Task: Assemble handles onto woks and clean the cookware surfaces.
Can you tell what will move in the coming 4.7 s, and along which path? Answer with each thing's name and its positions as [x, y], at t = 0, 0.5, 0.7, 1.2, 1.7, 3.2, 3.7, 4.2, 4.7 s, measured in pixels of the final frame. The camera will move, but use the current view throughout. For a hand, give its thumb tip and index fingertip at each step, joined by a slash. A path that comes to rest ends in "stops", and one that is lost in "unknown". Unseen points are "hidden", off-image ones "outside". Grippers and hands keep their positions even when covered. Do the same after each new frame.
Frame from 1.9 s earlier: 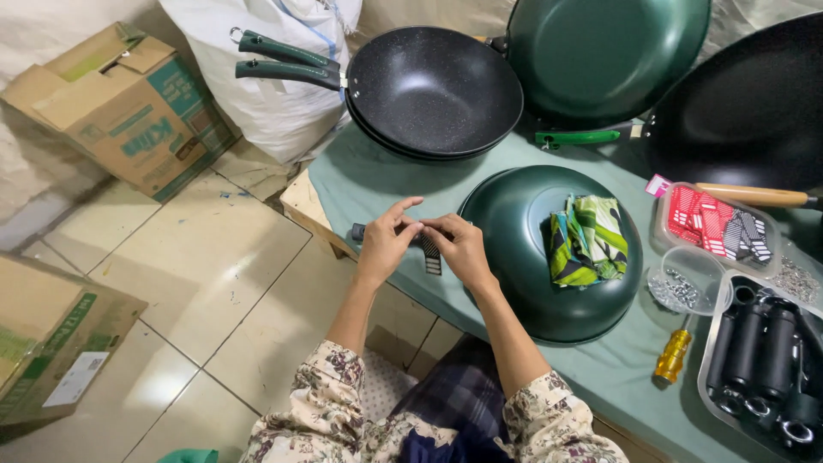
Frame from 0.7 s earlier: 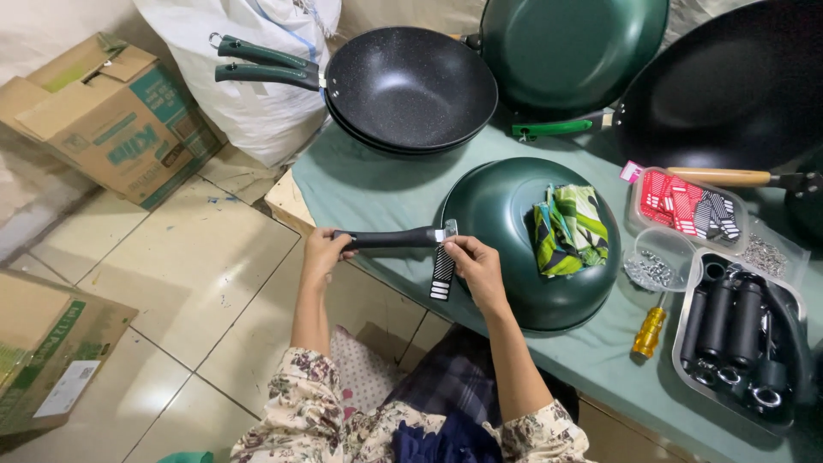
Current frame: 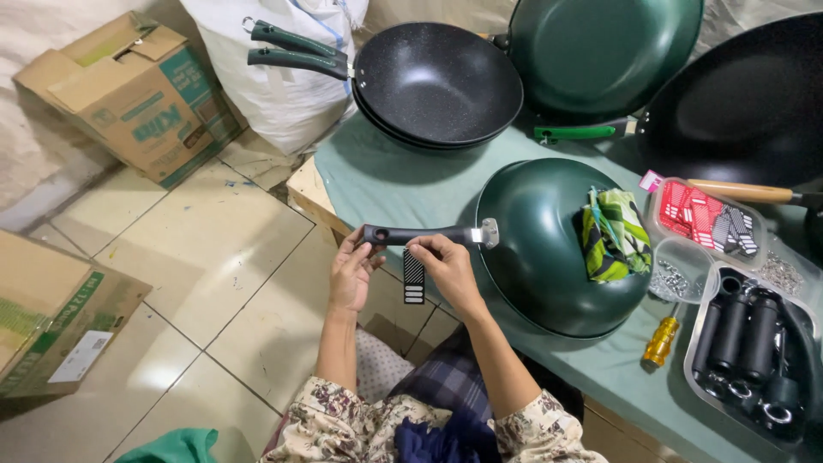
black and white striped hang tag: [414, 277] [389, 266] [386, 264] [392, 262] [383, 265] [381, 265] [378, 271] [388, 263] [404, 251]
left hand: [368, 245]/[366, 227] [387, 245]/[371, 210] [386, 238]/[371, 208] [383, 238]/[371, 210] [381, 238]/[372, 210] [383, 238]/[375, 212] [385, 244]/[374, 220] [383, 234]/[371, 214] [388, 229]/[372, 206]
right hand: [413, 248]/[413, 244] [395, 234]/[392, 230] [399, 237]/[393, 230] [418, 229]/[413, 223] [403, 219]/[393, 215] [390, 223]/[377, 203] [395, 229]/[359, 198] [418, 245]/[375, 200] [417, 237]/[393, 190]

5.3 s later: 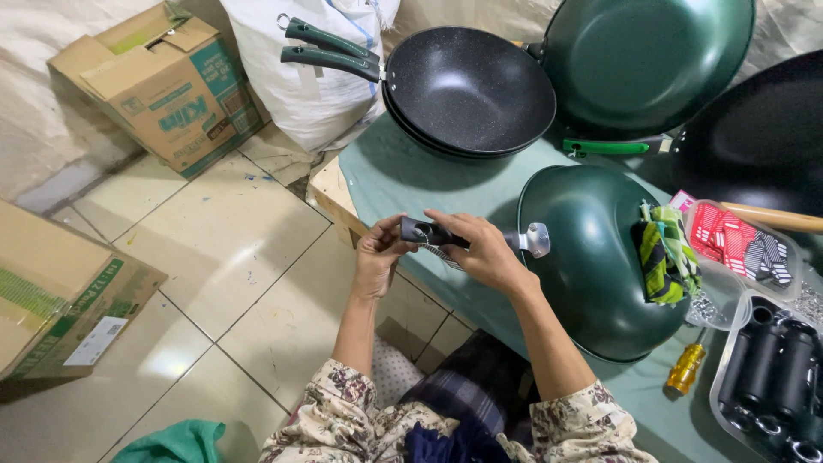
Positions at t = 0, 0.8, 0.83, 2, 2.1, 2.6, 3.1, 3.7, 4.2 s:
green wok with black interior and dark green handle: [599, 262] [580, 265] [580, 265] [574, 269] [573, 269] [575, 269] [596, 268] [660, 246] [718, 250]
black and white striped hang tag: [444, 255] [416, 267] [416, 267] hidden hidden [406, 284] [413, 282] [588, 229] hidden
left hand: [414, 240]/[404, 213] [395, 262]/[385, 254] [395, 263]/[385, 254] [393, 276]/[375, 264] [392, 275]/[375, 263] [389, 275]/[376, 266] [398, 275]/[384, 274] [572, 247]/[555, 261] outside
right hand: [443, 250]/[428, 211] [425, 255]/[408, 233] [425, 256]/[408, 235] [397, 266]/[395, 263] [396, 267]/[395, 262] [404, 261]/[398, 258] [421, 256]/[416, 255] [609, 228]/[599, 221] outside

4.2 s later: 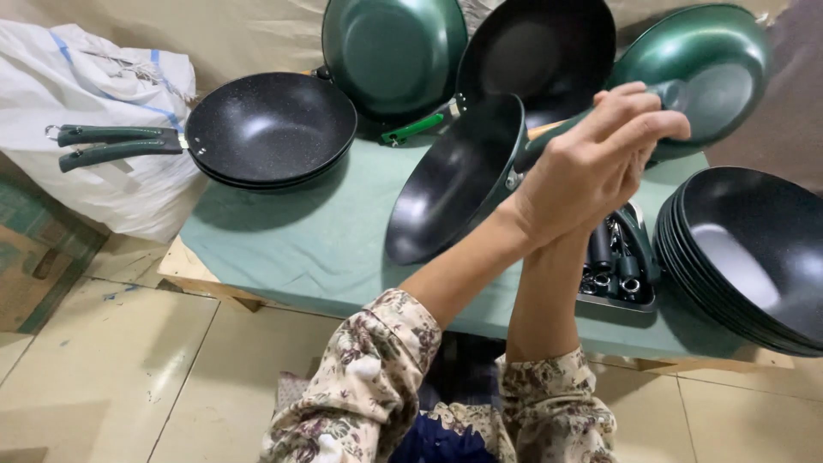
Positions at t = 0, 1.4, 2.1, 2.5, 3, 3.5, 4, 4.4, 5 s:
green wok with black interior and dark green handle: [457, 177] [420, 202] [429, 200] [437, 200] stops
black and white striped hang tag: hidden [546, 341] [590, 340] hidden hidden hidden hidden hidden hidden
left hand: [649, 131]/[681, 116] [551, 308]/[564, 309] [579, 301]/[586, 282] [579, 303]/[583, 272] [574, 304]/[575, 263] [582, 312]/[574, 305] stops
right hand: [525, 141]/[524, 129] [556, 322]/[553, 317] [572, 309]/[569, 300] [579, 307]/[577, 300] [579, 301]/[578, 295] [585, 305]/[581, 304] [584, 312]/[581, 308] [584, 312]/[581, 306] [585, 309]/[585, 301]

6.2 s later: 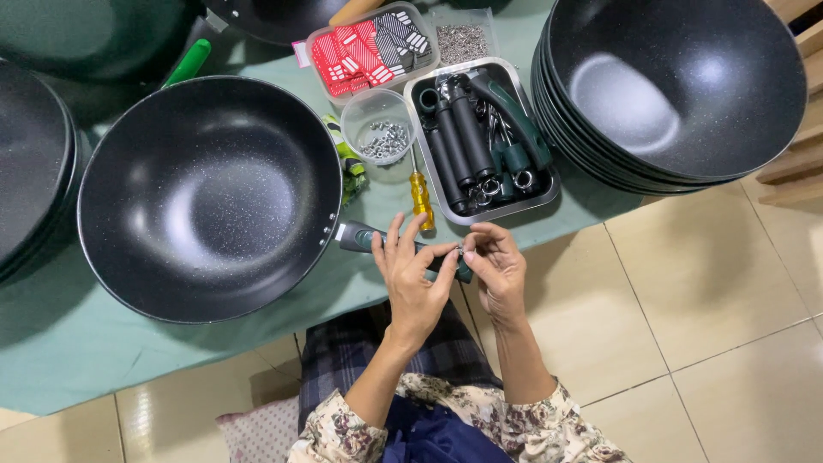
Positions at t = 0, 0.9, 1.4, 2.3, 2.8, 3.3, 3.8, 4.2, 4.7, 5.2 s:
right hand: [464, 254]/[473, 226] [462, 251]/[475, 221] [457, 249]/[474, 219] [461, 248]/[485, 218] [462, 244]/[489, 216] [462, 245]/[485, 215] [465, 242]/[498, 196] [470, 250]/[502, 203] [468, 250]/[497, 205] [469, 243]/[505, 204]

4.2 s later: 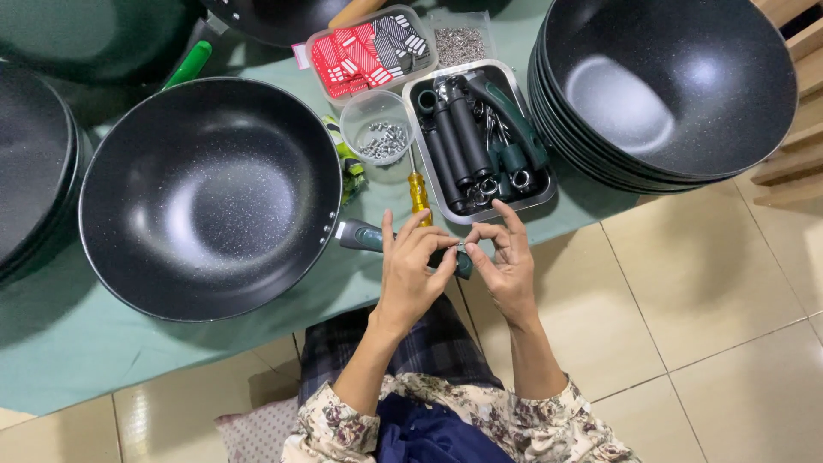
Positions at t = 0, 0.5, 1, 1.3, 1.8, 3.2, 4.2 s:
green wok with black interior and dark green handle: [210, 199] [210, 199] [210, 199] [210, 199] [210, 202] [235, 200] [253, 191]
green patterned cloth: [350, 165] [350, 165] [350, 165] [350, 165] [350, 165] hidden [146, 302]
left hand: [456, 250]/[456, 241] [458, 251]/[458, 245] [456, 250]/[455, 245] [433, 250]/[437, 237] [402, 271]/[415, 270] [173, 444]/[201, 394] [178, 341]/[153, 320]
right hand: [469, 248]/[500, 201] [467, 247]/[495, 203] [468, 240]/[503, 202] [481, 241]/[495, 210] [475, 257]/[460, 248] [346, 180]/[343, 162] [247, 228]/[241, 202]

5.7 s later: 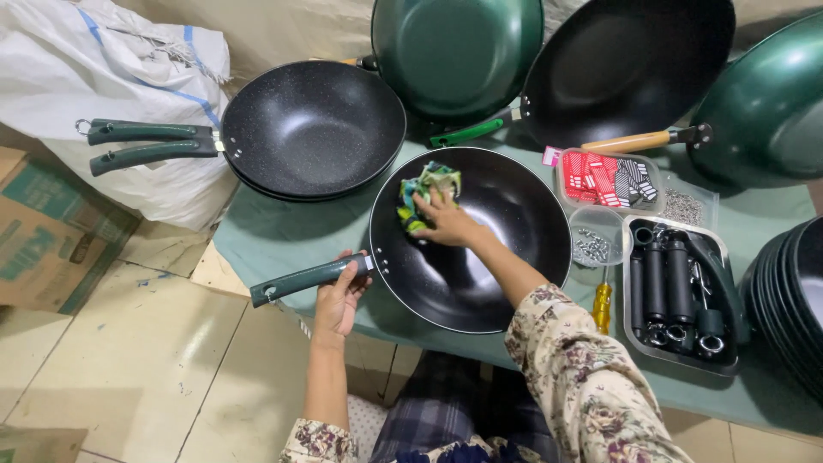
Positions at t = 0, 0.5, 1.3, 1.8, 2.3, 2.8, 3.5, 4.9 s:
green wok with black interior and dark green handle: [469, 239] [468, 238] [467, 240] [468, 260] [389, 149] [312, 113] [312, 126] [389, 135]
black and white striped hang tag: [301, 324] [301, 324] [301, 324] [219, 279] [135, 232] [108, 165] [114, 173] hidden
green patterned cloth: [428, 198] [532, 246] [574, 319] [591, 314] stops
left hand: [355, 264]/[351, 252] [353, 263]/[349, 251] [343, 263]/[341, 257] [340, 278]/[335, 277] [235, 163]/[232, 170] [181, 125]/[176, 132] [194, 144]/[186, 143] [773, 298]/[757, 274]
right hand: [413, 235]/[413, 194] [535, 272]/[535, 269] [586, 288]/[591, 279] [567, 275]/[570, 281] [504, 183]/[504, 194] [406, 141]/[403, 148] [400, 147]/[404, 140] outside

